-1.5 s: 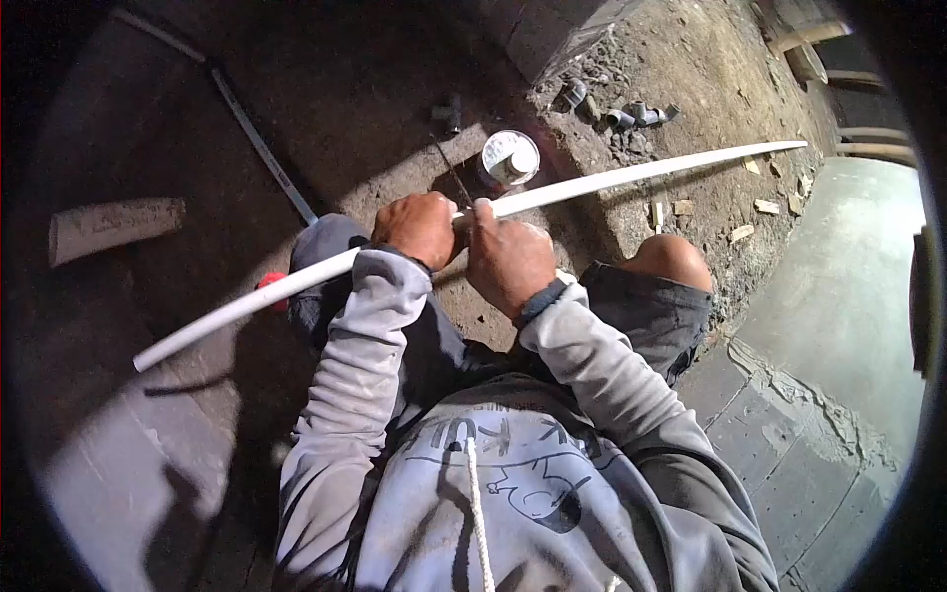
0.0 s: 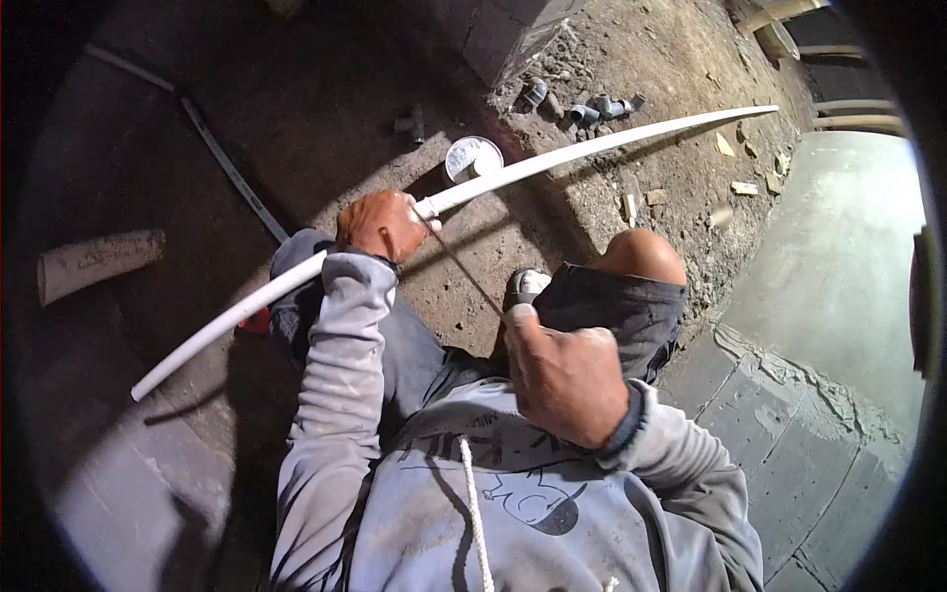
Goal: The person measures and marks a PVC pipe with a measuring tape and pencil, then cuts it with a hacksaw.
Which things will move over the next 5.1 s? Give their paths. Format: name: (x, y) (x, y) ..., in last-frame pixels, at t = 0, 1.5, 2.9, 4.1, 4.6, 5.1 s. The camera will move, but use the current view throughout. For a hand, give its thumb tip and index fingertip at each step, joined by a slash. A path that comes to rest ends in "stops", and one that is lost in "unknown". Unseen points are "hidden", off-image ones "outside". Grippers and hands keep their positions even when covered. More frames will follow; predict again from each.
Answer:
short white PVC pipe piece: (274, 289) (231, 297) (241, 293) (233, 289) (255, 354) (274, 385)
long white PVC pipe: (607, 142) (627, 88) (620, 113) (610, 101) (589, 115) (566, 117)
left hand: (442, 231)/(413, 220) (370, 203)/(331, 206) (384, 222)/(346, 237) (407, 168)/(381, 176) (394, 207)/(385, 209) (387, 237)/(367, 248)
right hand: (527, 348)/(529, 325) (407, 183)/(420, 145) (416, 216)/(444, 189) (429, 165)/(435, 135) (432, 178)/(424, 148) (461, 143)/(466, 114)

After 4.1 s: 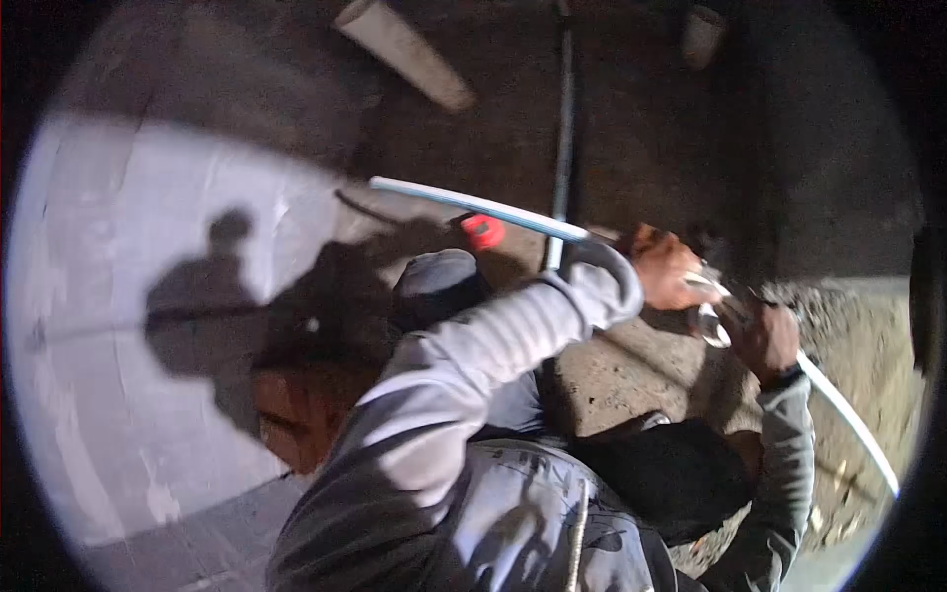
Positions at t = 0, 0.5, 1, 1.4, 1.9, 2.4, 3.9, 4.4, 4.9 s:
short white PVC pipe piece: (533, 221) (482, 267) (450, 290) (447, 295) (489, 260) (482, 264) (404, 265) (448, 278) (448, 212)
long white PVC pipe: (832, 395) (828, 372) (803, 340) (813, 367) (824, 406) (815, 400) (802, 414) (793, 411) (793, 411)
left hand: (717, 302)/(690, 278) (685, 312)/(668, 297) (643, 309)/(618, 296) (616, 312)/(612, 303) (596, 335)/(593, 332) (600, 319)/(590, 309) (443, 273)/(436, 262) (474, 342)/(466, 316) (441, 209)/(463, 204)
right hand: (724, 312)/(743, 297) (712, 317)/(727, 293) (730, 300)/(750, 284) (693, 321)/(702, 298) (680, 323)/(682, 310) (687, 311)/(687, 302) (575, 305)/(582, 292) (532, 321)/(538, 310) (542, 296)/(551, 266)

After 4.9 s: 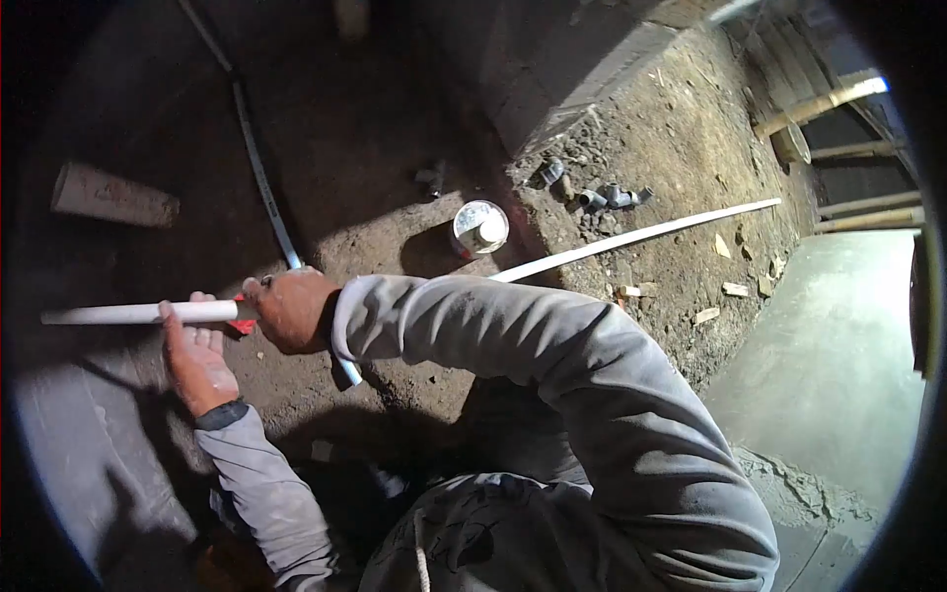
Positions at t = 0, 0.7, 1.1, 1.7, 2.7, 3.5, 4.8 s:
short white PVC pipe piece: (170, 312) (203, 314) (260, 290) (252, 276) (271, 308) (299, 304) (312, 305)
PVC glue can: (479, 229) (479, 229) (479, 229) (479, 229) (471, 228) (460, 202) (462, 201)
white glue cap with applicator: (491, 231) (491, 231) (491, 231) (491, 231) hidden (469, 211) (506, 203)
left hand: (159, 313)/(183, 298) (153, 312)/(183, 287) (191, 284)/(229, 275) (187, 247)/(225, 276) (280, 296)/(294, 282) (320, 290)/(333, 284) (358, 273)/(355, 271)
right hand: (270, 325)/(264, 296) (405, 282)/(402, 264) (413, 295)/(395, 276) (445, 287)/(440, 301) (484, 229)/(472, 200) (464, 225)/(486, 186) (511, 206)/(517, 198)

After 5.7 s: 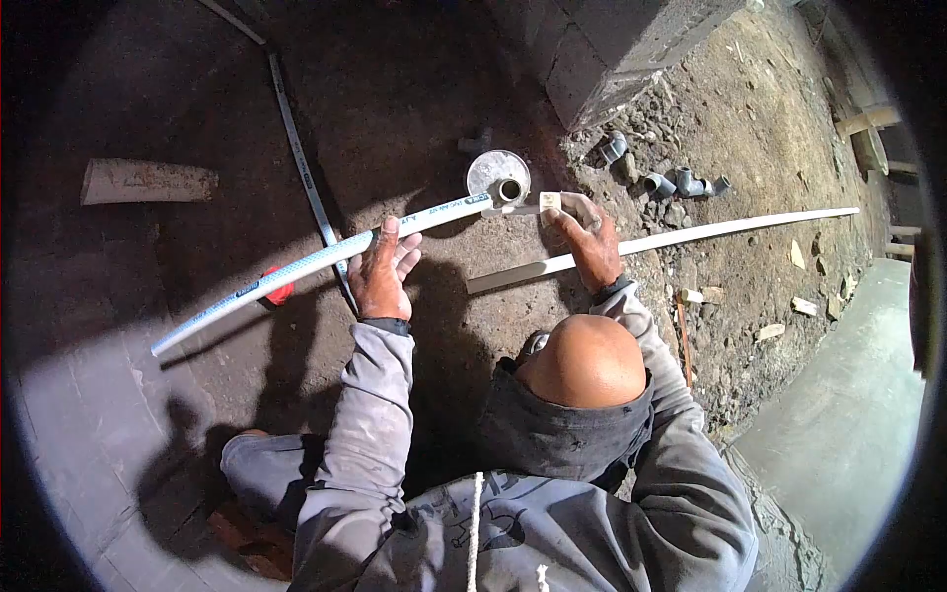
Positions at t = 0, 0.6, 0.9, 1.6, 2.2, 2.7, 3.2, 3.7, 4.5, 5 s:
short white PVC pipe piece: (321, 259) (326, 264) (313, 272) (313, 268) (316, 256) (306, 260) (290, 251) (295, 249) (322, 249) (307, 247)
white glue cap with applicator: (549, 206) (549, 190) (556, 177) (560, 178) (543, 209) (531, 223) (518, 235) (524, 227) (533, 229) (538, 220)
left hand: (389, 224)/(390, 227) (384, 236)/(385, 231) (389, 239)/(379, 232) (399, 237)/(391, 230) (401, 219)/(396, 219) (372, 218)/(371, 225) (350, 216)/(350, 223) (352, 215)/(354, 216) (357, 231)/(360, 224) (361, 247)/(357, 233)
right hand: (555, 214)/(553, 203) (554, 200)/(555, 185) (557, 188)/(571, 166) (562, 185)/(566, 173) (546, 227)/(561, 202) (533, 244)/(545, 212) (524, 256)/(531, 219) (528, 250)/(537, 212) (537, 243)/(536, 218) (551, 237)/(539, 204)

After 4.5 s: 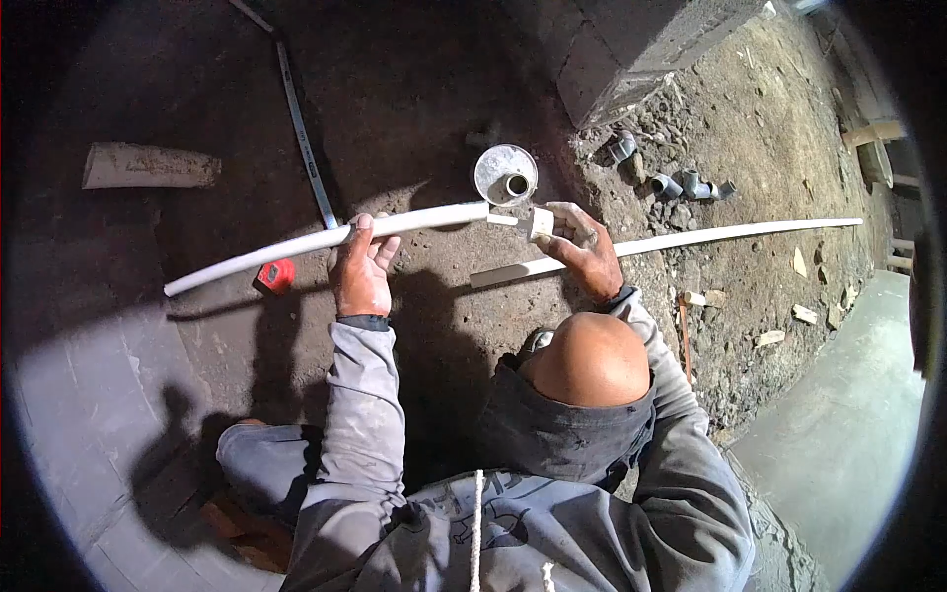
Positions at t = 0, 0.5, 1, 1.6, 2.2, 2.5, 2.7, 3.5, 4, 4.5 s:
short white PVC pipe piece: (326, 238) (310, 236) (301, 241) (292, 248) (325, 229) (326, 225) (333, 227) (318, 241) (312, 256) (316, 265)
white glue cap with applicator: (540, 225) (546, 216) (541, 200) (516, 179) (572, 175) (561, 200) (558, 210) (554, 206) (561, 187) (556, 205)
left hand: (362, 222)/(364, 214) (366, 238)/(362, 223) (359, 240)/(353, 224) (356, 234)/(352, 225) (403, 207)/(398, 200) (404, 201)/(399, 195) (397, 201)/(394, 195) (386, 217)/(381, 206) (394, 228)/(382, 213) (396, 239)/(385, 223)
right hand: (544, 240)/(544, 215) (559, 234)/(548, 200) (553, 219)/(550, 191) (518, 194)/(523, 161) (578, 191)/(589, 163) (567, 222)/(579, 185) (562, 229)/(574, 194) (558, 224)/(569, 194) (564, 206)/(577, 174) (559, 219)/(569, 192)

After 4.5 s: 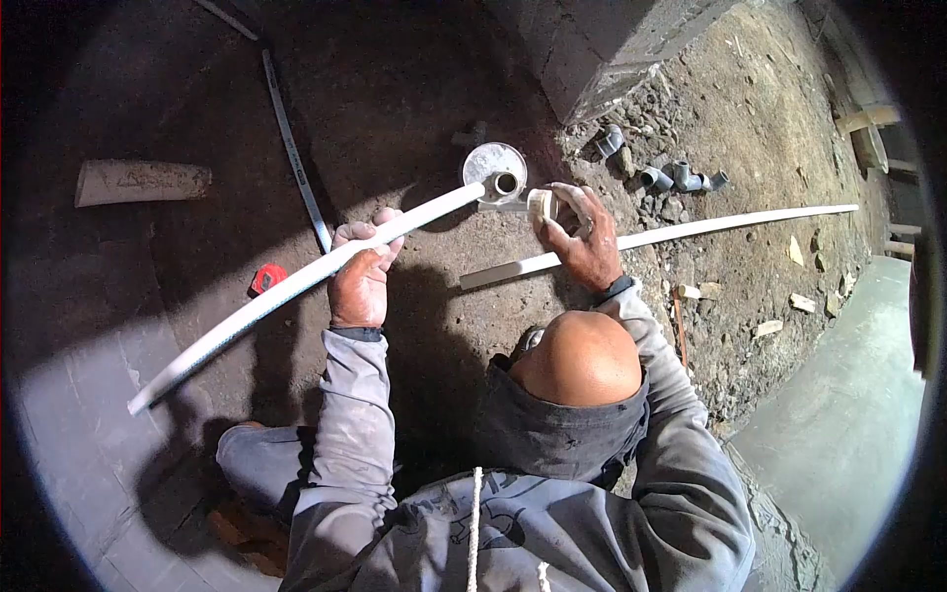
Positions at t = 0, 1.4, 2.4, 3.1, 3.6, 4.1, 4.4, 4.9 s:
short white PVC pipe piece: (303, 278) (299, 261) (310, 249) (317, 242) (303, 251) (291, 261) (289, 267) (306, 254)
white glue cap with applicator: (540, 206) (553, 168) (566, 177) (534, 207) (541, 179) (531, 211) (528, 197) (553, 182)
left hand: (380, 248)/(369, 233) (357, 239)/(352, 226) (363, 213)/(364, 219) (366, 206)/(367, 213) (361, 222)/(357, 215) (366, 237)/(354, 222) (367, 248)/(354, 231) (353, 247)/(347, 231)
right hand: (543, 221)/(554, 192) (556, 186)/(569, 160) (566, 189)/(579, 167) (539, 225)/(553, 194) (544, 199)/(560, 168) (541, 224)/(553, 194) (538, 213)/(550, 182) (558, 200)/(572, 172)

